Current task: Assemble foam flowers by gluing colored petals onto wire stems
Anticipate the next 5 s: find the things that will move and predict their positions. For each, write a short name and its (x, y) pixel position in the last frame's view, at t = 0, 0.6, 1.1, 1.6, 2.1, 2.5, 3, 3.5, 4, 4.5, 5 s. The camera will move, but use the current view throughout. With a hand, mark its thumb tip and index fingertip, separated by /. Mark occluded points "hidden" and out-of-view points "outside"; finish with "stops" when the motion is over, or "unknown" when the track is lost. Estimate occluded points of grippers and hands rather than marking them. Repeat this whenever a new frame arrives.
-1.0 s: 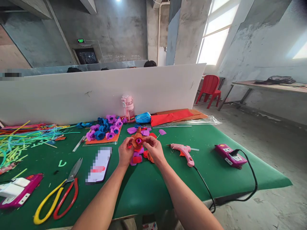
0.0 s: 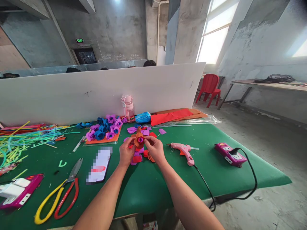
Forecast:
right hand: (144, 140)/(142, 139) (145, 138)/(143, 140) (145, 138)/(144, 141) (144, 139)/(146, 143) (144, 140)/(145, 143) (144, 141)/(145, 144) (142, 142)/(145, 146) (143, 143)/(144, 144) (143, 143)/(145, 146) (142, 145)/(143, 144) (142, 143)/(142, 141)

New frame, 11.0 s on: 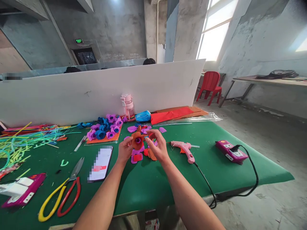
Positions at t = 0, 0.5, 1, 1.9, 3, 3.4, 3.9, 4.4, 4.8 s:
thin white stick: hidden (156, 137) (157, 136) (157, 136) (152, 141) (153, 141) (155, 141) stops
left hand: (137, 141)/(138, 138) (138, 141)/(138, 141) (138, 142)/(138, 142) (136, 140)/(136, 140) (137, 141)/(136, 141) (138, 141)/(137, 142) (138, 143)/(140, 144) (138, 145)/(141, 144) (130, 141)/(131, 141)
right hand: (146, 138)/(146, 134) (146, 136)/(141, 140) (144, 138)/(144, 142) (141, 146)/(141, 138) (136, 147)/(137, 141) (143, 139)/(142, 140) (143, 140)/(144, 142) (144, 138)/(143, 141) (143, 141)/(143, 144)

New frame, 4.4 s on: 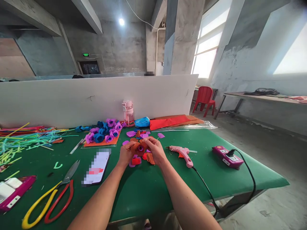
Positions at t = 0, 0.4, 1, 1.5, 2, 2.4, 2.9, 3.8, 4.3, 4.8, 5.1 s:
orange flower with purple center: (141, 147) (136, 141) (138, 139) stops
left hand: (138, 147)/(140, 147) (130, 142)/(131, 143) (140, 145)/(136, 148) (140, 148)/(139, 150) (141, 148)/(139, 150) (141, 147)/(138, 149) stops
right hand: (144, 138)/(143, 142) (142, 142)/(143, 146) (146, 139)/(145, 137) (145, 142)/(143, 140) (146, 141)/(144, 142) (150, 137)/(148, 137) (146, 140)/(145, 140) (148, 142)/(146, 141) (150, 142)/(146, 141) (144, 143)/(145, 140) (144, 142)/(144, 142)

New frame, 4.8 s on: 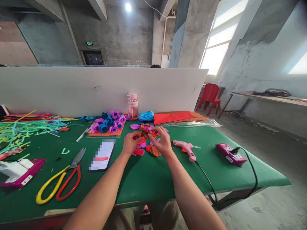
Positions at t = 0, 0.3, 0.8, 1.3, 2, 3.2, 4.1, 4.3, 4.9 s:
orange flower with purple center: (144, 133) (144, 132) (144, 132) (145, 131) (147, 130) (138, 131) (144, 134) (145, 135) (146, 136)
left hand: (144, 138)/(141, 139) (144, 138)/(142, 139) (144, 138)/(142, 140) (145, 138)/(142, 139) (148, 138)/(146, 137) (140, 133)/(139, 129) (142, 137)/(144, 134) stops

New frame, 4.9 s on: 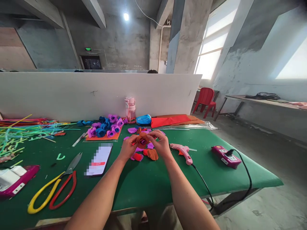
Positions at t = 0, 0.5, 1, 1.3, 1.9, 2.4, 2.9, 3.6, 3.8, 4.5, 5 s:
orange flower with purple center: (143, 140) (142, 141) (143, 142) (143, 141) (140, 137) (141, 138) (141, 137) (142, 138) (142, 138) (136, 135) (140, 138)
thin white stick: hidden hidden hidden hidden (153, 130) (147, 135) hidden hidden hidden (147, 137) hidden
left hand: (140, 142)/(143, 138) (141, 142)/(144, 139) (142, 142)/(145, 141) (142, 143)/(145, 140) (141, 140)/(142, 136) (142, 141)/(142, 136) (141, 140)/(141, 135) (142, 141)/(143, 136) (142, 141)/(143, 136) (141, 138)/(139, 132) (142, 141)/(141, 136)
right hand: (148, 136)/(147, 136) (145, 140)/(143, 137) (145, 139)/(144, 138) (146, 139)/(144, 139) (153, 132)/(153, 136) (146, 137)/(147, 140) (145, 137)/(145, 140) (147, 136)/(146, 138) (147, 136)/(146, 138) (148, 134)/(148, 137) (146, 136)/(146, 138)

